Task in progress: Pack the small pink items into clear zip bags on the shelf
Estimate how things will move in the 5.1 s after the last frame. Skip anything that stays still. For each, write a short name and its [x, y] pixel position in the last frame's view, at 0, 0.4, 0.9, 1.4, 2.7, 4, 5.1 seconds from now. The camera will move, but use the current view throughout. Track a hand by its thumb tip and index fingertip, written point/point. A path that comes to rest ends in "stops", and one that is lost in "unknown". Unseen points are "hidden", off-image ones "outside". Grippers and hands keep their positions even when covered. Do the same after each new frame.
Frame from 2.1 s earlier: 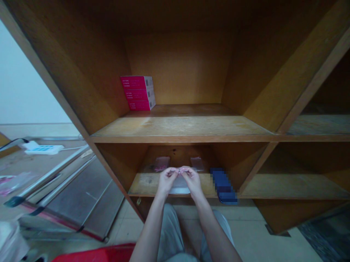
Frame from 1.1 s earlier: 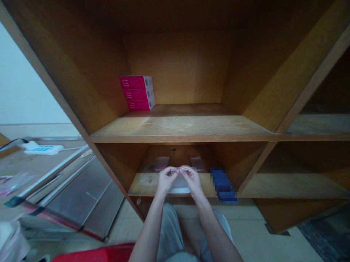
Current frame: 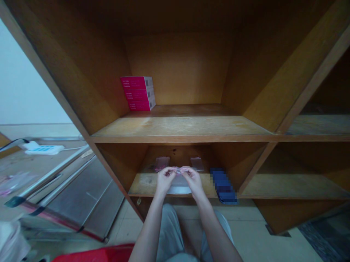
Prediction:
clear zip bag: [178, 176] [178, 177] [178, 176] [175, 173] hidden [196, 162] [197, 162]
left hand: [176, 171]/[178, 170] [174, 171]/[176, 171] [172, 169]/[175, 170] [168, 169]/[169, 167] [165, 179]/[166, 176] stops
right hand: [182, 171]/[181, 171] [183, 171]/[181, 170] [186, 169]/[181, 168] [184, 176]/[181, 178] unknown

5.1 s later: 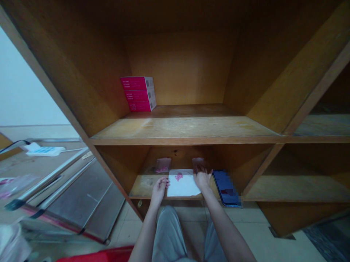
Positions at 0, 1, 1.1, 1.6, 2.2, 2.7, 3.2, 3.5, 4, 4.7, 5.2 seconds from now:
clear zip bag: [163, 165] [163, 165] [163, 165] [163, 165] [159, 156] [173, 174] stops
left hand: [166, 180]/[167, 178] [171, 187]/[172, 181] [167, 180]/[168, 175] [162, 172]/[161, 168] [151, 161]/[151, 160] [162, 172]/[162, 173] [168, 179]/[171, 174] [171, 178]/[175, 175] [174, 176]/[174, 176] [171, 176]/[172, 179] [170, 175]/[172, 177]
right hand: [196, 171]/[196, 166] [197, 170]/[195, 164] [197, 170]/[195, 165] [198, 171]/[196, 165] [200, 171]/[197, 164] [182, 169]/[179, 169] [179, 174]/[178, 174] [178, 174]/[176, 175] [178, 176]/[176, 178] [178, 175]/[177, 177] [179, 175]/[173, 174]

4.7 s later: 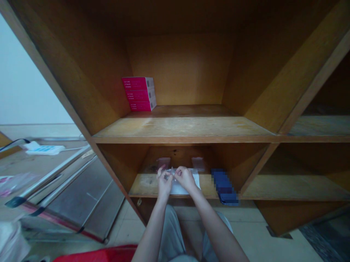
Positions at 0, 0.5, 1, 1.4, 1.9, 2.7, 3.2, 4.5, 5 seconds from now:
left hand: [170, 175]/[172, 177] [169, 174]/[171, 176] [167, 172]/[168, 171] [166, 176]/[164, 171] [173, 179]/[170, 166] [169, 176]/[167, 168] [170, 177]/[167, 168] [179, 177]/[176, 166] [178, 176]/[175, 165]
right hand: [177, 174]/[176, 175] [178, 174]/[172, 173] [176, 172]/[173, 172] [176, 169]/[175, 170] [174, 172]/[173, 172] [183, 165]/[181, 165] [187, 163]/[180, 161] [183, 164]/[176, 165] [185, 165]/[177, 165]

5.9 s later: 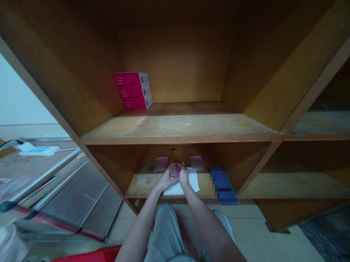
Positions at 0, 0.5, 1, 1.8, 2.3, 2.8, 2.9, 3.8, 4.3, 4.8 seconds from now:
clear zip bag: [174, 171] [175, 171] [174, 169] [173, 170] [168, 174] [166, 174] [166, 174] [169, 173] [174, 173] [176, 182]
left hand: [180, 179]/[176, 165] [182, 178]/[179, 166] [179, 172]/[177, 167] [177, 169]/[175, 166] [171, 173]/[169, 169] [168, 174]/[168, 169] [168, 174]/[168, 169] [174, 173]/[169, 164] [168, 175]/[166, 166] [173, 176]/[172, 172]
right hand: [183, 163]/[175, 164] [183, 163]/[175, 164] [184, 163]/[175, 163] [183, 163]/[176, 163] [184, 164]/[176, 164] [181, 165]/[176, 164] [180, 165]/[176, 163] [180, 176]/[178, 176] [187, 172]/[185, 173] [183, 175]/[182, 176]

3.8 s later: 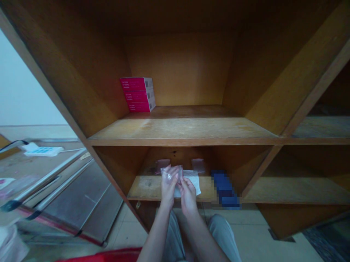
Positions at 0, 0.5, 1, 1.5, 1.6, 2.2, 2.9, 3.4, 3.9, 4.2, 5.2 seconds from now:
clear zip bag: [172, 175] [176, 175] [178, 184] [179, 184] [179, 184] [178, 181] [179, 181] [179, 182] [179, 183] [179, 185] [183, 186]
left hand: [176, 175]/[171, 166] [171, 177]/[168, 168] [175, 178]/[174, 174] [176, 175]/[176, 174] [176, 175]/[176, 174] [177, 172]/[176, 170] [177, 172]/[176, 171] [180, 175]/[179, 174] [180, 177]/[180, 178] [180, 178]/[180, 181] [176, 178]/[176, 181]
right hand: [182, 179]/[180, 178] [189, 175]/[187, 176] [185, 177]/[185, 179] [184, 175]/[183, 177] [184, 175]/[183, 177] [184, 170]/[183, 172] [184, 170]/[184, 174] [184, 172]/[183, 174] [181, 176]/[181, 177] [180, 178]/[180, 179] [191, 176]/[186, 175]

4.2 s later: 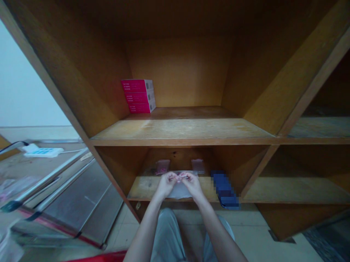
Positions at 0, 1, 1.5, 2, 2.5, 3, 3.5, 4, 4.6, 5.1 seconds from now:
clear zip bag: [179, 184] [183, 186] [182, 187] [197, 163] stops
clear zip bag: [162, 167] [162, 167] [162, 167] [162, 167] [162, 167] [162, 167] [162, 167] [156, 160] [164, 166] [170, 177]
left hand: [180, 178]/[179, 181] [176, 178]/[176, 181] [173, 180]/[173, 181] [167, 180]/[168, 179] [162, 183]/[163, 182] [162, 178]/[162, 175] [166, 175]/[166, 172] [154, 162]/[154, 160] [154, 170]/[153, 168] [165, 179]/[158, 172]
right hand: [180, 178]/[180, 179] [191, 176]/[186, 175] [187, 183]/[183, 182] [199, 164]/[199, 162] [195, 166]/[195, 161] [195, 168]/[194, 163] [193, 169]/[193, 162] [195, 173]/[192, 166] [191, 169]/[188, 165] [178, 174]/[177, 178]

